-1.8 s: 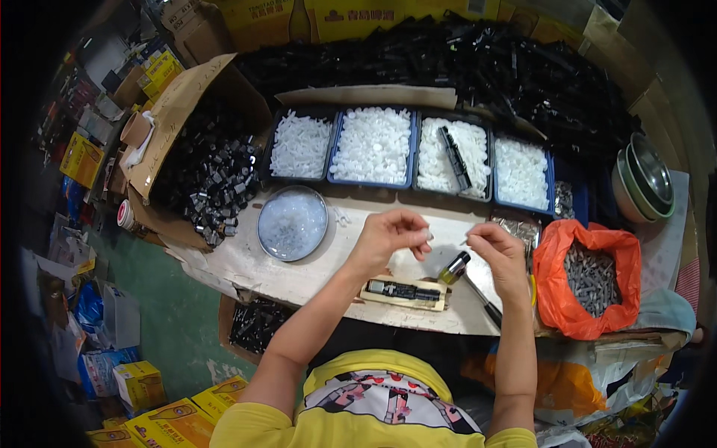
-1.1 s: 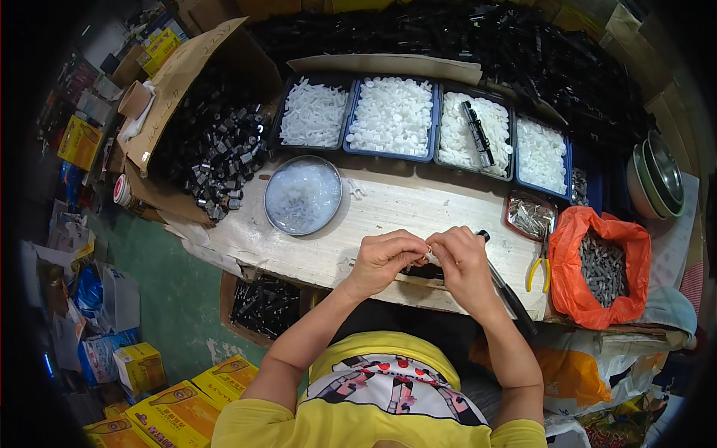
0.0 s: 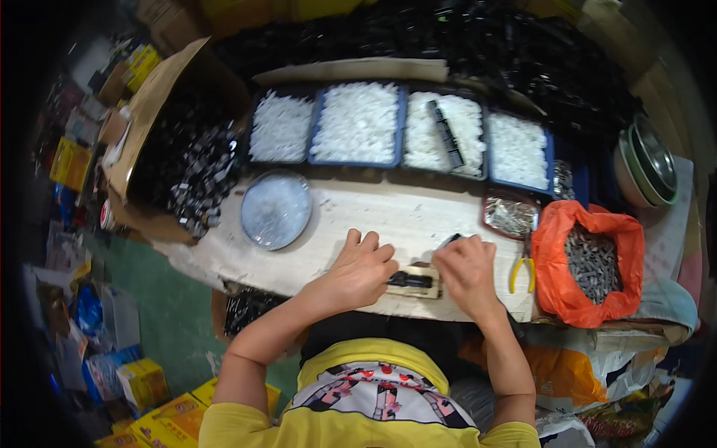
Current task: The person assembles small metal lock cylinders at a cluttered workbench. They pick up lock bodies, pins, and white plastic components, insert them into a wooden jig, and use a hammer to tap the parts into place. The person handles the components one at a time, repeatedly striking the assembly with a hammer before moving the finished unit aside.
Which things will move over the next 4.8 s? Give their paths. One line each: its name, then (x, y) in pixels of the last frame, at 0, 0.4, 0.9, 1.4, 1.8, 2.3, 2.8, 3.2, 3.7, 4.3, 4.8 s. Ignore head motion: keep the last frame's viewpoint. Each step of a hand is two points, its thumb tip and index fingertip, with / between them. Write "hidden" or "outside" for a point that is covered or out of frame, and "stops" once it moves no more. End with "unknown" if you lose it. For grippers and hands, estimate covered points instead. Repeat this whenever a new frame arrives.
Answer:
small white plastic gear: hidden hidden (507, 135) (422, 239) (408, 256) (406, 265) (405, 268) (400, 264) hidden hidden hidden
left hand: (389, 283)/(391, 271) (494, 163)/(495, 160) (513, 143)/(510, 142) (411, 235)/(419, 229) (397, 253)/(405, 247) (396, 261)/(402, 257) (395, 269)/(399, 262) (393, 272)/(394, 262) (389, 284)/(389, 278) (396, 282)/(398, 275) (345, 216)/(344, 209)
right hand: (445, 263)/(443, 255) (502, 217)/(504, 210) (491, 208)/(490, 203) (470, 240)/(470, 234) (431, 262)/(427, 256) (425, 272)/(419, 266) (410, 267)/(413, 262) (406, 275)/(407, 268) (404, 282)/(406, 281) (571, 248)/(573, 245) (574, 253)/(580, 248)

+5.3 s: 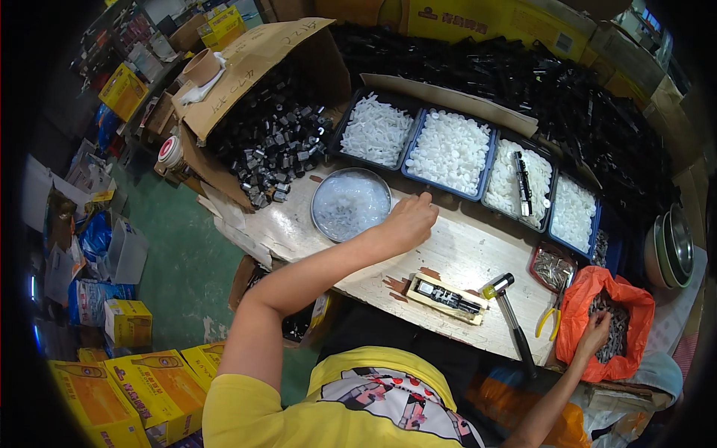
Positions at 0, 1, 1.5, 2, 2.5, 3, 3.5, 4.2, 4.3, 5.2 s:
gray plastic rod: hidden hidden (458, 289) (453, 295) (471, 305) stops
left hand: (426, 223)/(429, 216) (322, 210)/(326, 204) (420, 268)/(420, 259) (433, 292)/(435, 284) (440, 302)/(446, 287) (443, 304)/(449, 289) (442, 303)/(443, 302) stops
right hand: (594, 316)/(600, 316) (601, 314)/(607, 307) (463, 300)/(465, 288) (457, 307)/(461, 294) (483, 319)/(486, 307) (474, 317)/(475, 306) (480, 318)/(474, 306) (529, 238)/(519, 225) (552, 202)/(545, 189) (579, 170)/(573, 171)

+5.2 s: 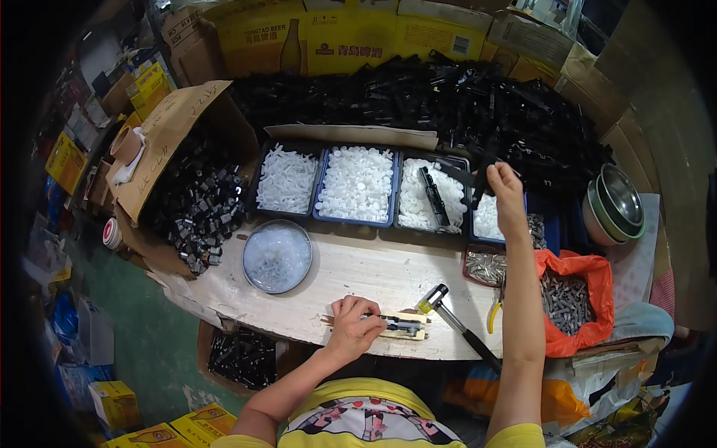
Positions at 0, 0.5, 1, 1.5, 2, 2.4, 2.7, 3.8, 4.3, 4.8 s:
hammer with yellow tip: (457, 324) (457, 324) (457, 324) (457, 324) (445, 323) (442, 338) (431, 339) (414, 301) (454, 319) (454, 319)
yellow-handled pliers: (495, 310) (495, 310) (495, 310) (495, 310) (495, 310) (495, 310) (495, 310) (495, 310) (500, 304) (459, 337)
black plastic housing: (392, 324) (389, 324) (361, 319) (365, 320) (390, 322) (389, 323) (389, 321) (383, 322) (381, 307) (356, 324)
black plastic cover: (483, 179) (423, 247) (369, 318) (367, 318) (390, 320) (389, 320) (389, 319) (383, 321) (381, 306) (356, 323)
black plastic cover: (455, 174) (400, 258) stops
left hand: (382, 329)/(381, 327) (378, 329)/(377, 321) (343, 328)/(340, 314) (357, 328)/(358, 312) (355, 328)/(385, 323) (362, 332)/(386, 325) (362, 329)/(388, 323) (358, 337)/(346, 301) (376, 319)/(377, 290) (362, 324)/(367, 310)
right hand: (486, 166)/(480, 168) (428, 248)/(426, 248) (383, 328)/(382, 309) (386, 325)/(384, 304) (448, 329)/(449, 318) (437, 346)/(440, 338) (434, 343)/(439, 339) (414, 306)/(418, 300) (493, 308)/(501, 303) (450, 332)/(457, 329)

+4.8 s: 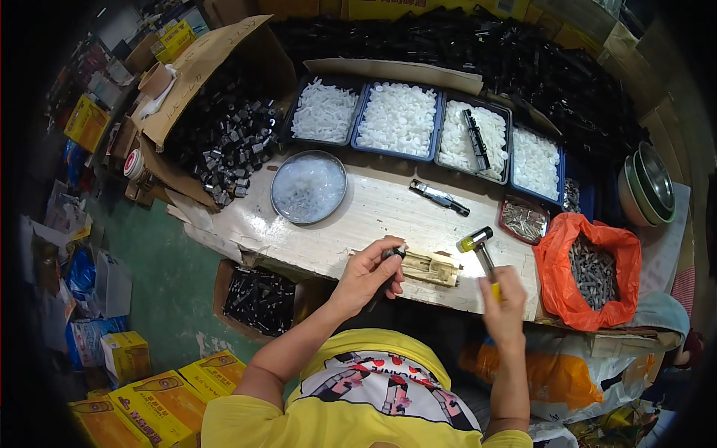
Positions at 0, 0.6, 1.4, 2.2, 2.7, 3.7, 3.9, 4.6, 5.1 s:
yellow-handled pliers: (494, 288) (428, 293) (485, 271) hidden hidden (530, 259) stops
black plastic housing: (390, 260) (386, 276) (293, 293) hidden hidden hidden hidden hidden hidden
black plastic housing: (476, 140) (476, 140) (476, 140) (477, 132) (451, 209) (440, 256) (416, 252) (403, 254) (417, 256)
black plastic cover: (390, 259) (386, 275) (293, 293) hidden hidden hidden hidden hidden hidden
small shiny metal cap: hidden hidden hidden (245, 186) (237, 206) (349, 249) (363, 253) hidden hidden
left hand: (396, 260)/(402, 246) (401, 281)/(400, 263) (306, 295)/(300, 283) (252, 197)/(246, 190) (243, 209)/(239, 200) (347, 250)/(347, 242) (361, 255)/(361, 248) (402, 255)/(403, 241) (398, 251)/(395, 237)
right hand: (484, 282)/(492, 281) (424, 300)/(432, 292) (483, 271)/(489, 269) (486, 167)/(490, 159) (480, 224)/(480, 209) (446, 268)/(445, 262) (428, 266)/(435, 265) (417, 257)/(424, 259) (449, 238)/(450, 238)

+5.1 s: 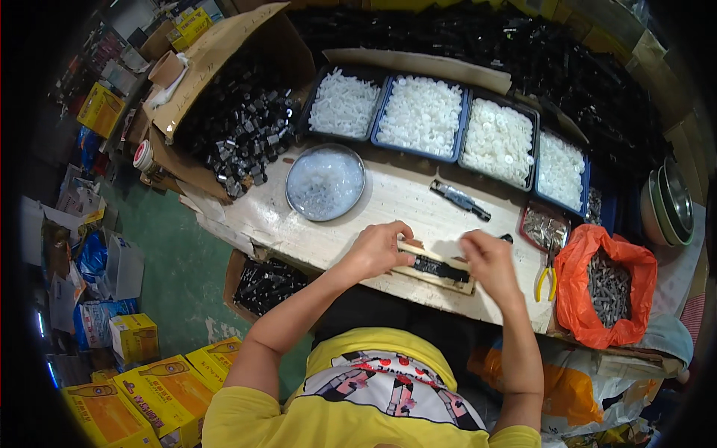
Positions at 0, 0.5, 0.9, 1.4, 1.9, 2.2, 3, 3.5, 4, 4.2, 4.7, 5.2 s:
small white plastic gear: hidden hidden (428, 121) (439, 261) (435, 263) (431, 260) hidden hidden hidden hidden hidden hidden
left hand: (413, 254)/(410, 239) (423, 134)/(410, 129) (428, 126)/(427, 125) (437, 265)/(445, 252) (434, 273)/(442, 250) (426, 266)/(433, 253) (414, 262)/(420, 248) (419, 267)/(415, 253) (456, 221)/(452, 210) (485, 154)/(482, 148) (490, 147)/(490, 145) (454, 208)/(456, 206)
right hand: (466, 243)/(467, 243) (534, 220)/(537, 217) (537, 219)/(539, 220) (461, 266)/(462, 260) (447, 270)/(445, 263) (442, 268)/(445, 262) (432, 266)/(431, 262) (445, 261)/(449, 257) (539, 231)/(541, 226) (536, 230)/(537, 224) stops

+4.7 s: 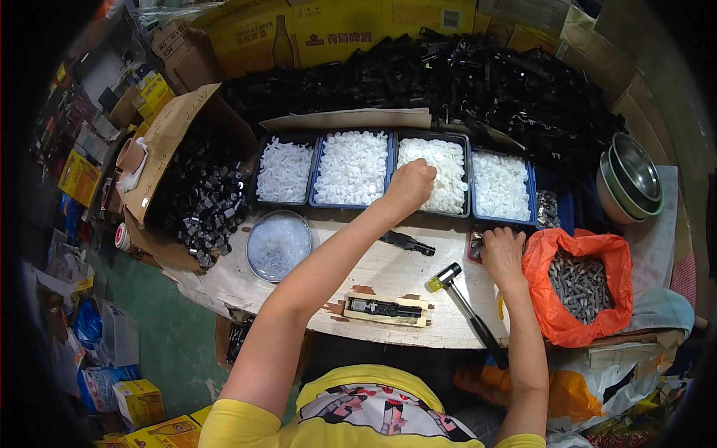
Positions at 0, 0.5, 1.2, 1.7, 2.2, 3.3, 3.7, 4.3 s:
small white plastic gear: hidden (397, 251) (387, 301) (385, 314) hidden hidden hidden hidden
left hand: (427, 182)/(427, 180) (392, 251)/(395, 248) (380, 301)/(383, 296) (379, 311)/(384, 308) (376, 305)/(379, 299) (409, 292)/(409, 278) (479, 190)/(481, 189) (469, 217)/(469, 213)
right hand: (489, 246)/(486, 241) (490, 250)/(488, 246) (421, 303)/(418, 299) (406, 319)/(399, 313) (389, 310)/(389, 306) (488, 256)/(487, 249) (493, 246)/(489, 241) (487, 238)/(484, 235)

